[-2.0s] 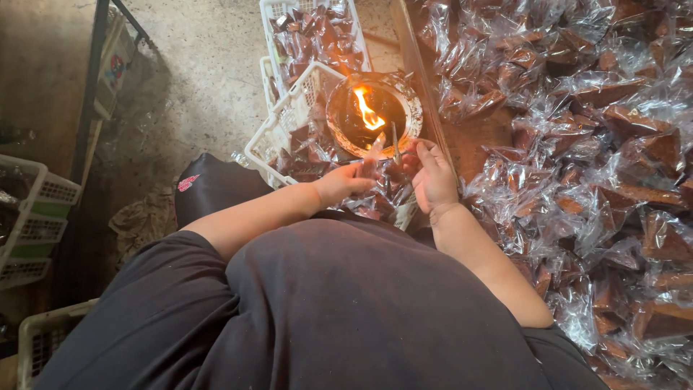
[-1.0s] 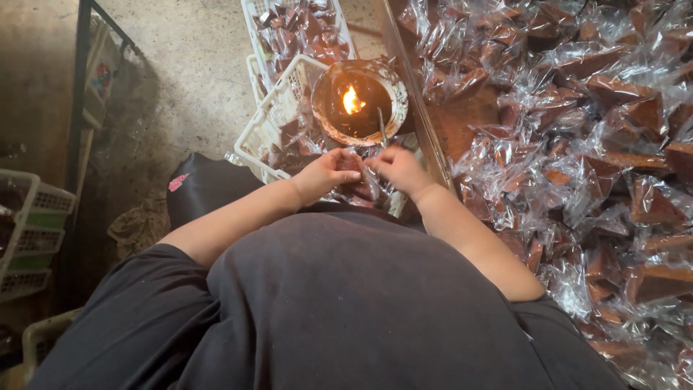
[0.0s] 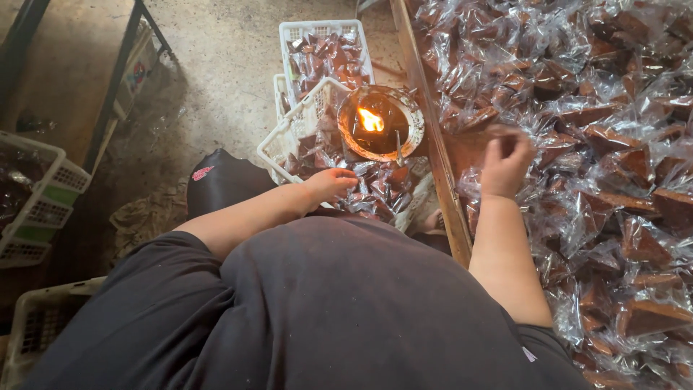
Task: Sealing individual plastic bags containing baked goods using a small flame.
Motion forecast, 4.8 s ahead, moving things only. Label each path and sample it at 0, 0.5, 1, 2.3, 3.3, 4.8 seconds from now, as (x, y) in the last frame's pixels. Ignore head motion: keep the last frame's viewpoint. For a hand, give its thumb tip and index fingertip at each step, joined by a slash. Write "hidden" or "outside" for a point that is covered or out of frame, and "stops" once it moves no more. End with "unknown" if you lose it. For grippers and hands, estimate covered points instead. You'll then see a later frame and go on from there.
brown cake slice in clear plastic bag: (472, 147) (374, 176) (363, 183) (391, 176) hidden hidden
left hand: (357, 182)/(354, 174) (368, 178)/(365, 165) (368, 173)/(365, 172) (396, 189)/(391, 183) (344, 170)/(339, 164) (321, 186)/(326, 195)
right hand: (490, 146)/(506, 137) (393, 174)/(393, 174) (373, 186)/(380, 173) (400, 160)/(397, 161) (461, 161)/(463, 161) unknown

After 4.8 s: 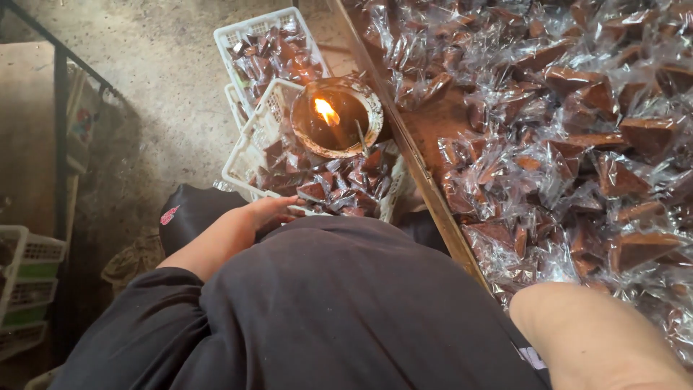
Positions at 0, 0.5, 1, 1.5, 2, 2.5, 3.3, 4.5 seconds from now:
brown cake slice in clear plastic bag: hidden hidden hidden hidden hidden hidden (538, 111) (341, 172)
bunch of bagged cake slices: hidden hidden (640, 89) (566, 73) (512, 89) (519, 67) (503, 118) (503, 118)
left hand: (294, 197)/(302, 203) (297, 197)/(306, 204) (272, 199)/(267, 197) (252, 207)/(248, 207) (251, 208)/(249, 208) (217, 264)/(197, 241) (207, 273)/(188, 256) (338, 185)/(327, 168)

